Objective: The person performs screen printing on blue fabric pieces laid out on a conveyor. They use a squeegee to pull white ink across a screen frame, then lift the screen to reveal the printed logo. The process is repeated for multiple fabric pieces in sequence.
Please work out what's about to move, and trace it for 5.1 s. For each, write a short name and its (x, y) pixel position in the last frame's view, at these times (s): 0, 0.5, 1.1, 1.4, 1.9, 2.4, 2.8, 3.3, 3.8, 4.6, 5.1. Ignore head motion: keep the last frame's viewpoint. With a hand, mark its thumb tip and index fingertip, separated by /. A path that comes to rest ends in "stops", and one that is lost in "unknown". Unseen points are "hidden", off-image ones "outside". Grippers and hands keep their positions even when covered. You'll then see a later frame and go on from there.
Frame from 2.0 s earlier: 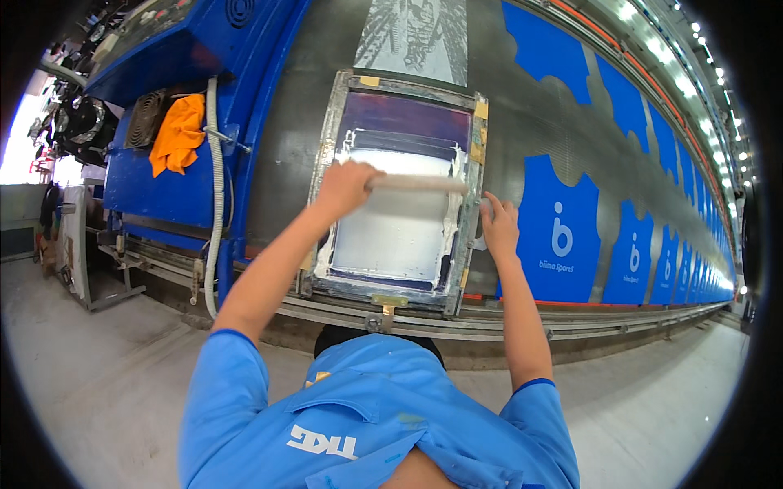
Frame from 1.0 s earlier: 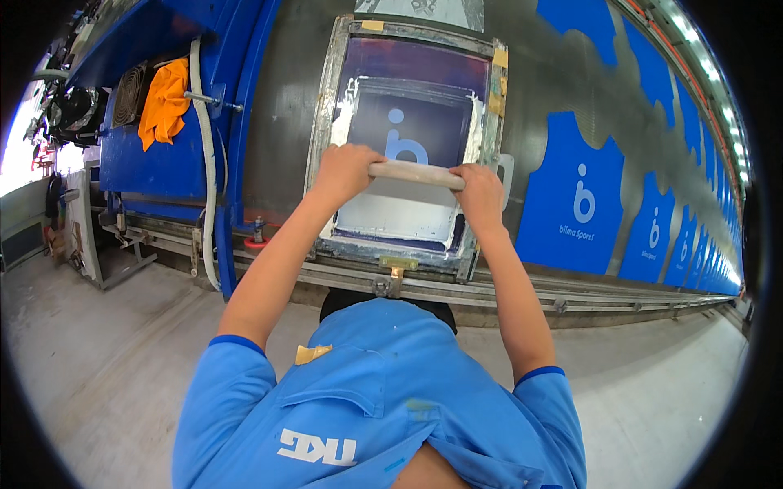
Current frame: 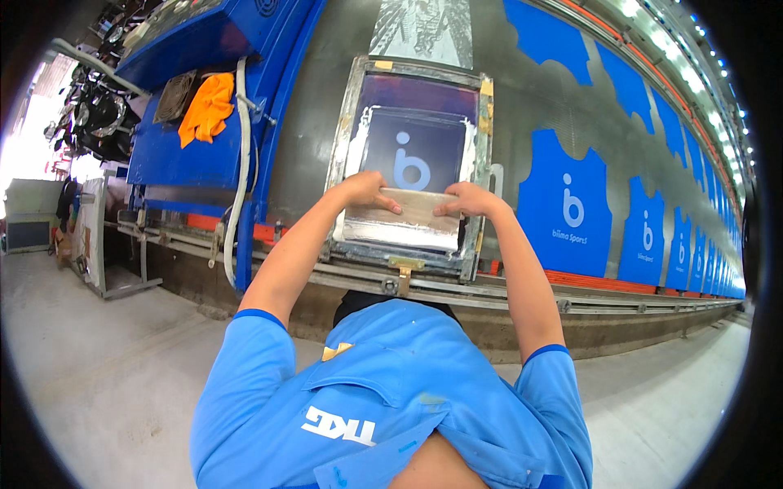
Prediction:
wooden squeegee: (404, 214) (420, 122) (405, 239) (396, 262) (277, 179) (175, 223) (143, 364) (154, 394) (129, 371) (100, 350) (100, 330)
screen printing frame: (411, 165) (410, 170) (408, 160) (411, 162) (399, 140) (305, 107) (101, 279) (126, 354) (127, 304) (106, 274) (107, 259)
left hand: (400, 209)/(380, 196) (407, 129)/(403, 115) (377, 241)/(396, 226) (361, 270)/(387, 249) (264, 183)/(279, 184) (199, 225)/(201, 217) (157, 341)/(162, 330) (169, 364)/(172, 350) (142, 358)/(143, 344) (110, 336)/(110, 329) (108, 316)/(110, 309)
right hand: (438, 208)/(448, 201) (488, 179)/(492, 176) (499, 162)/(497, 163) (496, 160)/(492, 161) (487, 156)/(476, 156) (480, 165)/(470, 132) (294, 426)/(261, 406) (237, 395)/(228, 387) (254, 73)/(260, 73) outside outside

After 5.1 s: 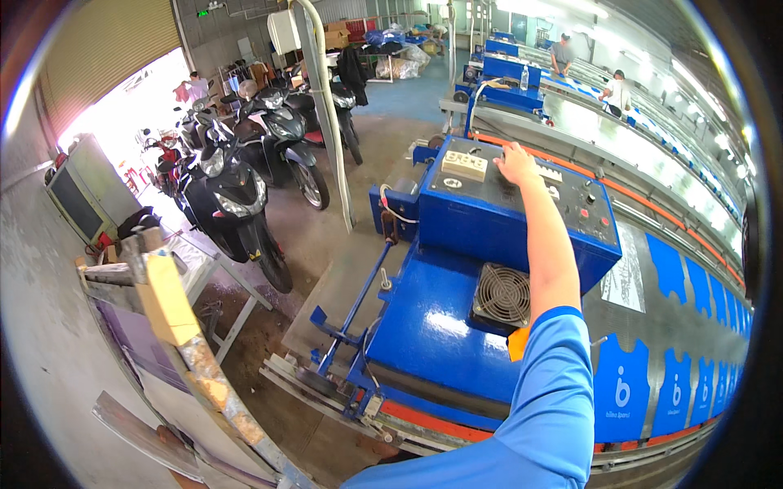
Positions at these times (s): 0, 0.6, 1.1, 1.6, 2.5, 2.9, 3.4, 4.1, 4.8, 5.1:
wooden squeegee: (144, 436) (120, 434) (148, 474) (143, 457) (85, 327) (128, 250) (237, 200) (256, 166) (234, 165) (245, 152)
screen printing frame: (184, 367) (159, 364) (173, 389) (173, 384) (121, 287) (196, 234) (310, 209) (323, 173) (279, 153) (288, 138)
left hand: (163, 430)/(169, 424) (162, 414)/(171, 409) (163, 459)/(172, 455) (150, 451)/(163, 461) (100, 321)/(103, 329) (144, 254)/(144, 261) (245, 202)/(244, 212) (262, 173)/(261, 179) (246, 168)/(249, 174) (256, 158)/(256, 161)
right hand: (498, 160)/(509, 151) (484, 160)/(497, 160) (576, 187)/(595, 167) (386, 435)/(378, 422) (154, 301)/(149, 343) (172, 260)/(160, 285) (326, 270)/(328, 276) (351, 347)/(348, 357) (345, 278)/(346, 283) (351, 325)/(353, 331)

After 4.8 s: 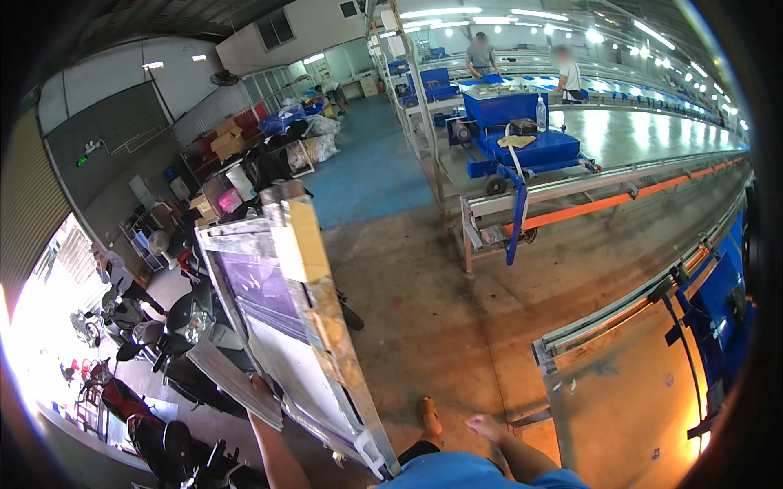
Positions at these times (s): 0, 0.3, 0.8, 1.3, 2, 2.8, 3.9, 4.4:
wooden squeegee: (235, 383) (234, 351) (293, 274) (394, 216) (522, 188) (576, 186) (554, 177) (546, 178)
screen printing frame: (288, 330) (282, 298) (350, 240) (519, 207) (601, 239) (634, 261) (623, 238) (625, 238)
left hand: (256, 378)/(266, 384) (257, 351)/(259, 356) (315, 275)/(322, 275) (406, 220)/(405, 229) (515, 172)/(532, 195) (570, 171)/(588, 189) (547, 162)/(561, 182) (541, 164)/(555, 181)
right hand: (465, 422)/(465, 424) (493, 453)/(497, 456) (486, 407)/(488, 413) (532, 358)/(526, 369) (582, 422)/(587, 422) (552, 456)/(559, 454) (555, 453)/(562, 452) (549, 454)/(554, 454)

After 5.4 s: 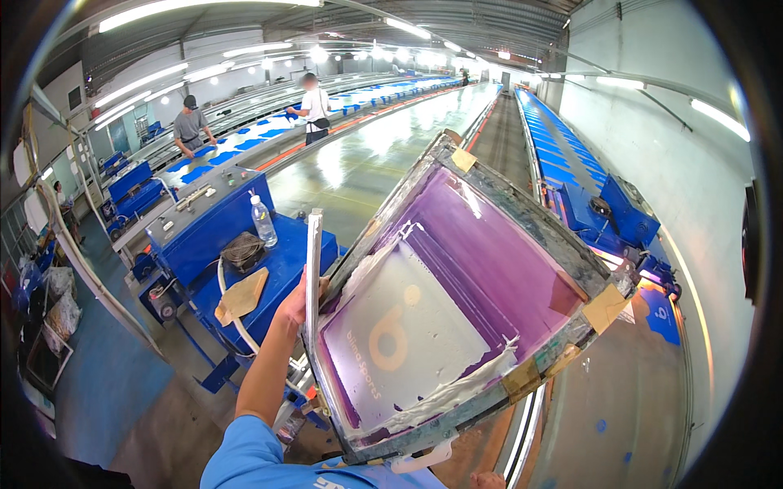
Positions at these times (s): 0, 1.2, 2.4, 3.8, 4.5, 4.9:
wooden squeegee: (313, 279) (373, 255) (379, 232) (535, 182) (528, 245) (576, 298)
screen printing frame: (447, 306) (488, 275) (504, 231) (592, 226) (576, 243) (581, 247)
left hand: (327, 282)/(316, 293) (381, 246)/(376, 265) (394, 239)/(392, 244) (539, 193)/(540, 195) (524, 239)/(529, 256) (589, 295)/(573, 312)
right hand: (475, 483)/(472, 475) (482, 399)/(480, 398) (513, 306)/(511, 291) (586, 273)/(591, 270) (599, 266)/(598, 267) (553, 231)/(547, 232)

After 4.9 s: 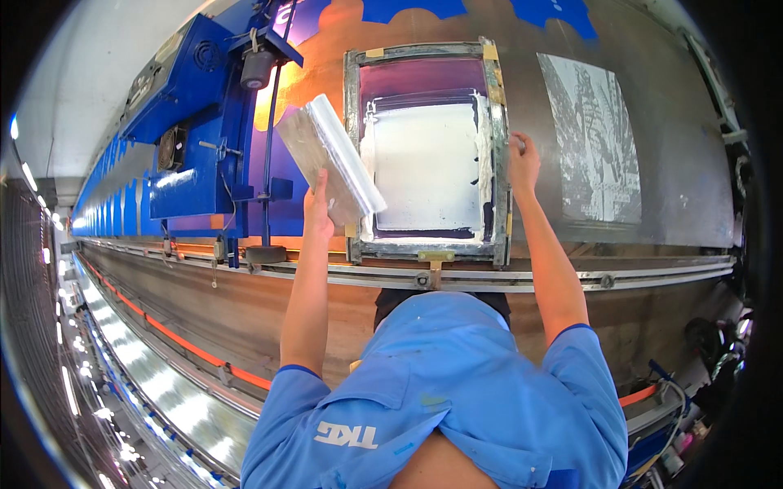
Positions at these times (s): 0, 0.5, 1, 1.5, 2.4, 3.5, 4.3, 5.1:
wooden squeegee: (330, 159) (375, 160) (352, 196) (482, 260) (442, 219) (431, 185) (430, 114) (442, 146)
left hand: (322, 171)/(327, 169) (370, 197)/(360, 188) (356, 216)/(345, 202) (438, 273)/(455, 252) (441, 221)/(417, 211) (419, 189)/(406, 173) (405, 122)/(404, 110) (408, 152)/(412, 140)
right hand: (513, 139)/(515, 136) (499, 135)/(502, 136) (508, 136)/(503, 140) (594, 185)/(584, 174) (478, 217)/(471, 202) (493, 134)/(497, 124) (510, 151)/(513, 144) (485, 149)/(481, 135)

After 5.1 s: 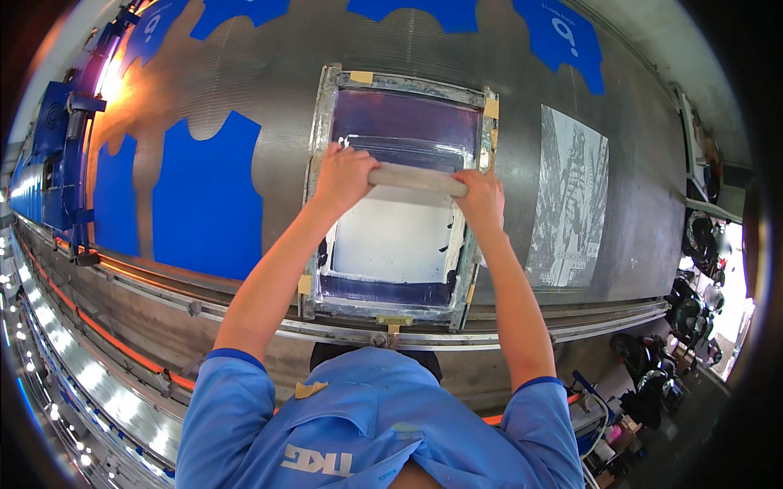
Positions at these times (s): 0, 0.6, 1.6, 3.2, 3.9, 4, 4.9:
wooden squeegee: (410, 181) (391, 278) (417, 157) (386, 303) (415, 147) (415, 147) (382, 263)
left hand: (369, 179)/(376, 167) (346, 283)/(362, 269) (403, 163)/(375, 147) (344, 308)/(365, 290) (373, 149)/(386, 138) (372, 148)/(386, 137) (348, 267)/(357, 248)
right hand: (456, 193)/(456, 176) (441, 295)/(437, 275) (503, 207)/(512, 196) (492, 205)/(487, 202) (462, 166)/(464, 144) (461, 166)/(462, 147) (425, 273)/(426, 258)

